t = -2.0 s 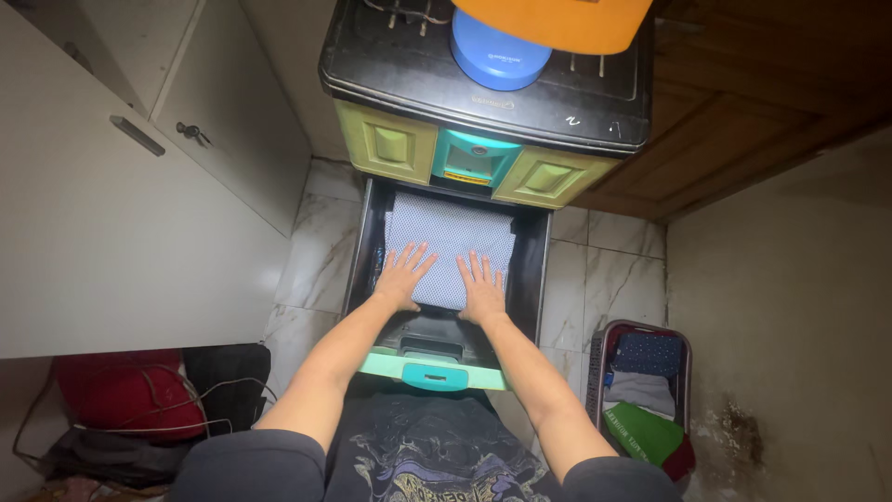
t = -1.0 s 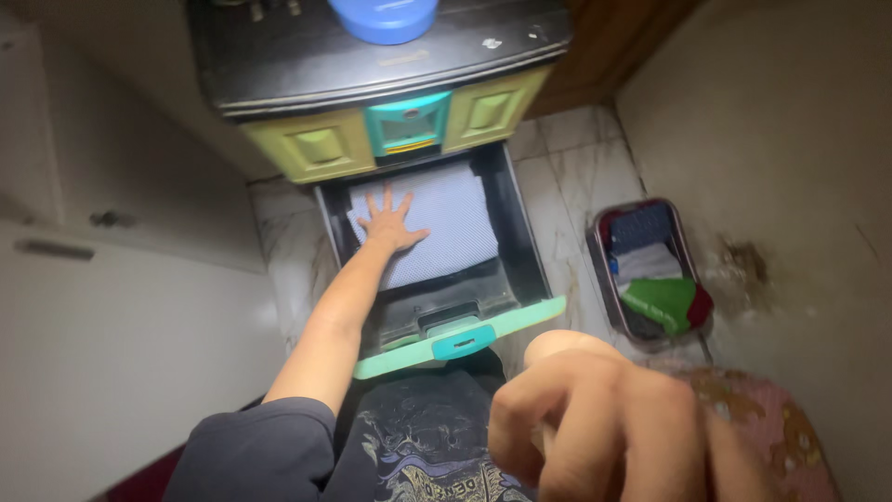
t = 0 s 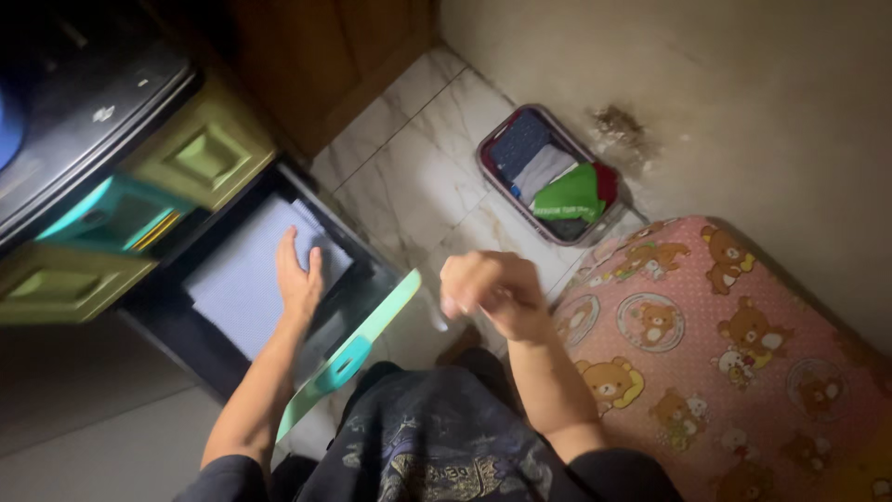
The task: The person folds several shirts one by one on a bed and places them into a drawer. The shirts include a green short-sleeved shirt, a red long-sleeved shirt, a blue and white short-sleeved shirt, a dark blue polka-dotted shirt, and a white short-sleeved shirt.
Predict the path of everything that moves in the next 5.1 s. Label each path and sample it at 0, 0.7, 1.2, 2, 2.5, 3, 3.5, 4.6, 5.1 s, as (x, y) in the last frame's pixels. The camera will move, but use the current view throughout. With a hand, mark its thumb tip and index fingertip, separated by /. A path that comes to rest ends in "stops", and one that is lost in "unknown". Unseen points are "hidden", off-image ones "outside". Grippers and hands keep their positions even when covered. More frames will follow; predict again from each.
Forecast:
green short-sleeved shirt: (570, 195) (570, 195) (570, 195) (579, 205) (595, 181) (643, 178) (769, 169) (814, 433) outside
left hand: (315, 249)/(292, 228) (610, 218)/(606, 205) (609, 217)/(602, 218) (568, 220)/(563, 208) (590, 207)/(590, 176) (642, 158)/(654, 154) (758, 147)/(764, 128) outside outside
right hand: (492, 304)/(471, 311) (608, 223)/(600, 214) (604, 222)/(596, 219) (572, 225)/(568, 230) (597, 199)/(589, 197) (664, 199)/(635, 197) (836, 196)/(813, 178) (794, 465)/(797, 452) outside

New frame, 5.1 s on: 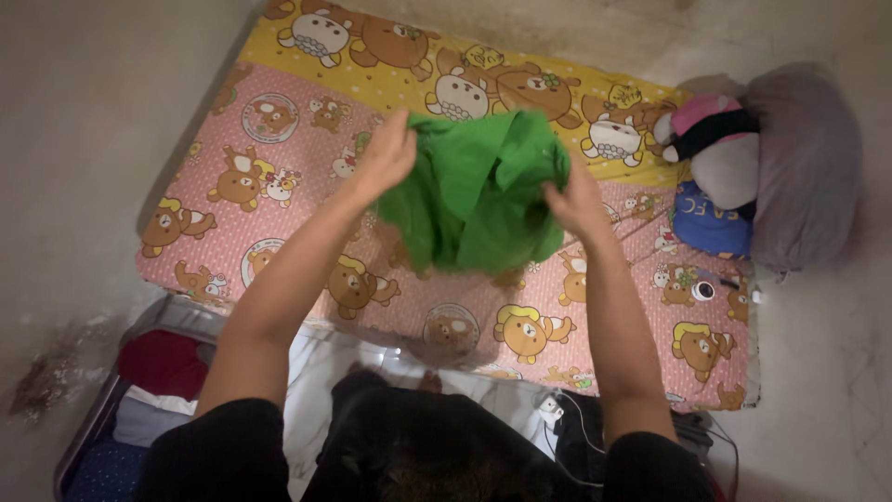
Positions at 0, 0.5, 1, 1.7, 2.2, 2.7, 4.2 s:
green short-sleeved shirt: (472, 188) (501, 162) (485, 220) (511, 215) (475, 232) (477, 292) (488, 246)
left hand: (412, 135)/(409, 119) (406, 125)/(409, 116) (408, 212)/(418, 211) (419, 174)/(423, 164) (387, 151)/(386, 145) (407, 197)/(401, 200) (445, 299)/(438, 271)
right hand: (545, 180)/(556, 148) (595, 172)/(604, 164) (573, 247)/(580, 250) (611, 250)/(613, 241) (618, 220)/(616, 216) (581, 233)/(586, 240) (585, 329)/(589, 325)

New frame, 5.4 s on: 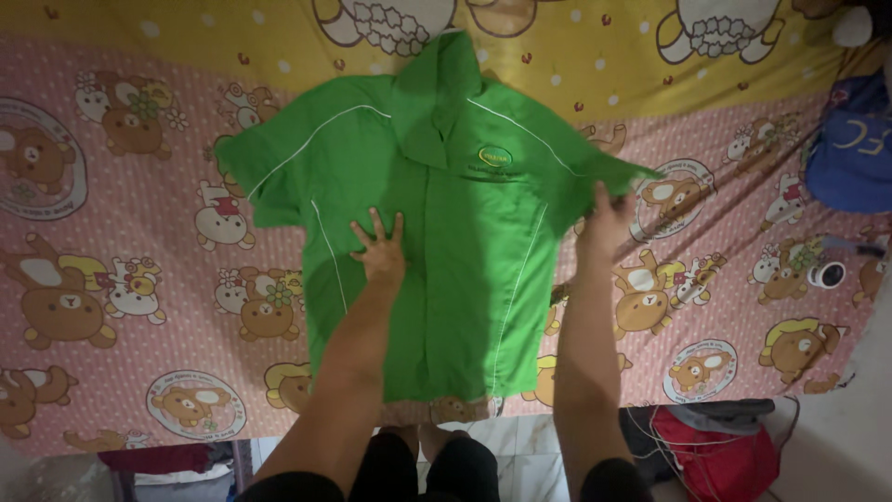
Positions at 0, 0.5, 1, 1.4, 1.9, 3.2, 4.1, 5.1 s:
green short-sleeved shirt: (429, 237) (399, 237) (385, 237) (384, 268) (396, 284) (402, 273) (451, 219) (442, 274)
left hand: (407, 265)/(398, 213) (405, 273)/(393, 219) (385, 255)/(376, 214) (280, 238)/(267, 236) (268, 230)/(267, 220) (363, 400)/(342, 385) (398, 276)/(381, 265) (372, 234)/(370, 225)
right hand: (595, 187)/(607, 177) (441, 215)/(456, 198) (428, 401)/(430, 367) (473, 353)/(474, 341) (500, 359)/(499, 342) (456, 387)/(458, 376) (517, 275)/(512, 271) (524, 257)/(524, 257)

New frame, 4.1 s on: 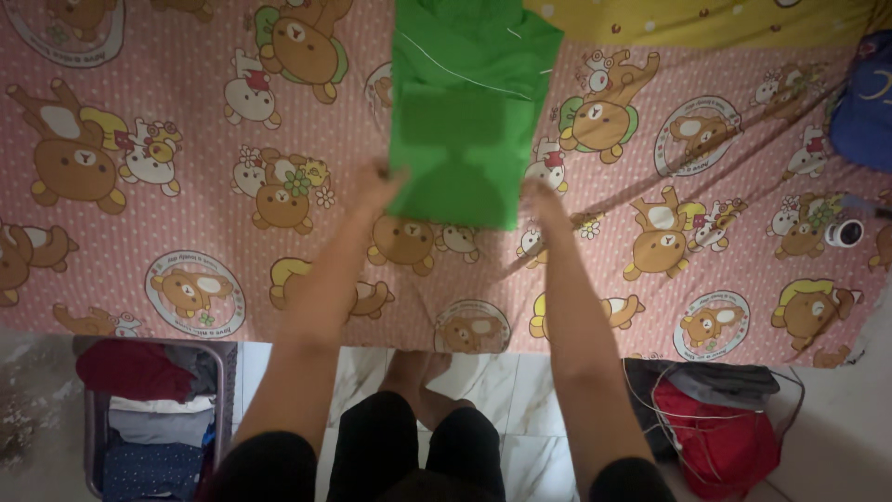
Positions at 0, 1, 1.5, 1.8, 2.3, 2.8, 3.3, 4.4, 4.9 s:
green short-sleeved shirt: (466, 119) (451, 168) (456, 168) (452, 169) (421, 220) (387, 258) (337, 292) outside outside
left hand: (407, 169)/(391, 161) (385, 117)/(384, 116) (402, 147)/(393, 140) (389, 162)/(376, 165) (375, 239)/(380, 227) (337, 285)/(345, 267) (244, 353)/(229, 284) outside outside
right hand: (525, 186)/(522, 186) (534, 159)/(535, 164) (504, 161)/(516, 157) (511, 163)/(522, 162) (476, 225)/(481, 222) (450, 272)/(439, 252) (438, 289)/(423, 260) outside outside

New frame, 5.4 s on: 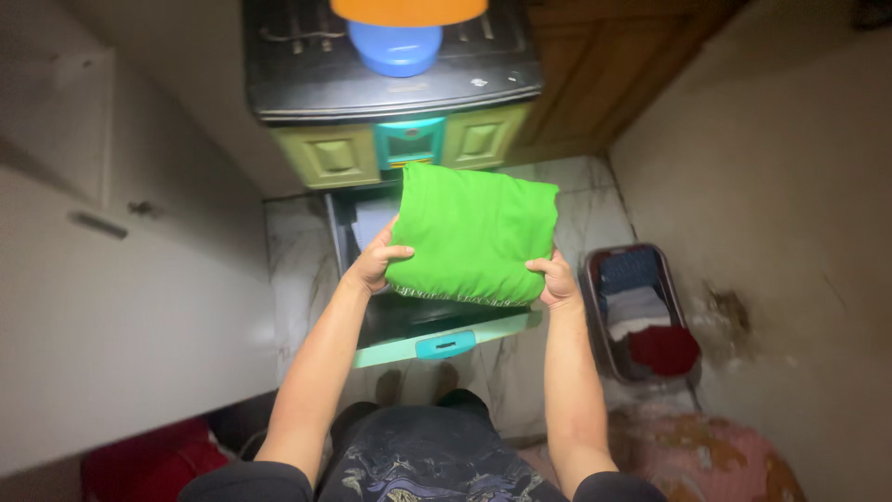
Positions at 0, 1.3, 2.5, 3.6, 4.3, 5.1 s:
green short-sleeved shirt: (471, 234) (403, 221) (421, 238) (421, 238) hidden hidden
red long-sleeved shirt: (663, 350) (663, 350) (663, 350) (663, 350) (663, 350) (635, 343)
left hand: (410, 253)/(416, 209) (402, 272)/(383, 228) (623, 386)/(649, 353) (705, 382)/(703, 376) (630, 340)/(632, 339) (645, 344)/(649, 319)
right hand: (529, 264)/(527, 230) (432, 273)/(428, 214) (643, 422)/(684, 411) (685, 388)/(689, 381) (628, 339)/(646, 344) (669, 340)/(659, 341)

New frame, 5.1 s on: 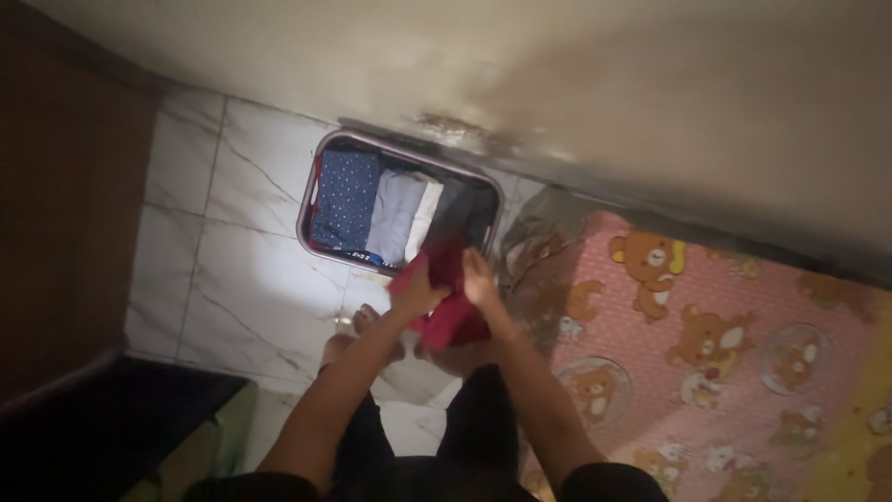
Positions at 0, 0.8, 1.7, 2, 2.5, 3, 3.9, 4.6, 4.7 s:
red long-sleeved shirt: (445, 293) (515, 380) outside outside outside outside outside outside outside
left hand: (452, 287)/(427, 247) (524, 446)/(506, 386) outside outside outside outside outside outside outside
right hand: (464, 248)/(463, 247) (620, 440)/(631, 395) outside outside outside outside outside outside outside

